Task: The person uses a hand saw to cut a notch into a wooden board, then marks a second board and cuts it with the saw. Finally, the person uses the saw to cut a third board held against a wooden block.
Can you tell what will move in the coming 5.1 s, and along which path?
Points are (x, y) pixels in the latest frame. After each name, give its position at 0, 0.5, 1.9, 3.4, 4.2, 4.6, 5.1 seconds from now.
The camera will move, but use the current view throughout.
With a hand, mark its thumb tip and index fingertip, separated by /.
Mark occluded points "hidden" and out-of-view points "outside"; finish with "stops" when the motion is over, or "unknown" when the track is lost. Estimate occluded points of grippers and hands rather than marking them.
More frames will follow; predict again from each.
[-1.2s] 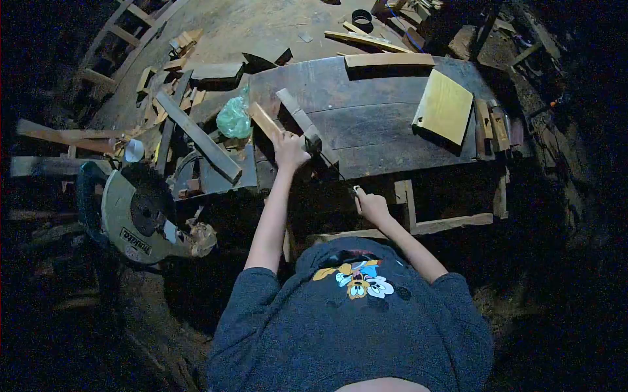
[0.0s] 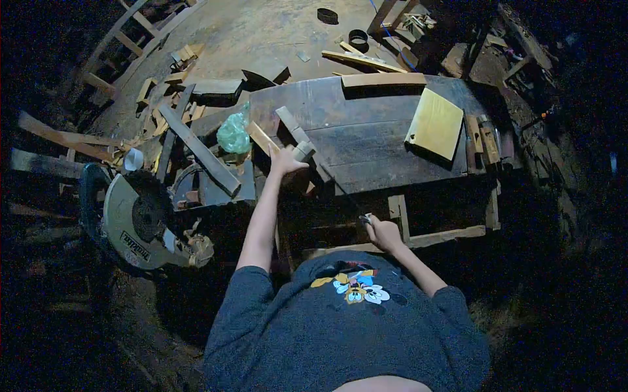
hand saw: (347, 197) (325, 184) (309, 168) (329, 187) (308, 164) (334, 195) (338, 188)
short wooden board: (302, 151) (304, 155) (301, 154) (304, 166) (305, 165) (305, 160) (306, 156)
left hand: (307, 166)/(291, 149) (303, 168)/(293, 156) (298, 164)/(293, 161) (306, 173)/(300, 160) stops
right hand: (368, 227)/(370, 217) (339, 205)/(342, 196) (317, 179)/(320, 175) (340, 204)/(344, 198) (316, 175)/(321, 177) (357, 230)/(359, 228) (355, 222)/(359, 216)

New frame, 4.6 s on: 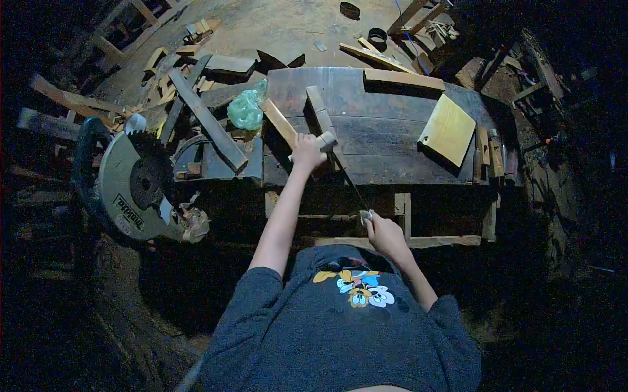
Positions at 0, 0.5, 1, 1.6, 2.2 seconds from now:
hand saw: (349, 182) (354, 175) (347, 179) (351, 170) (331, 151)
right hand: (369, 220)/(370, 219) (368, 212)/(372, 207) (362, 207)/(367, 201) (367, 194)/(367, 187) (342, 164)/(342, 161)

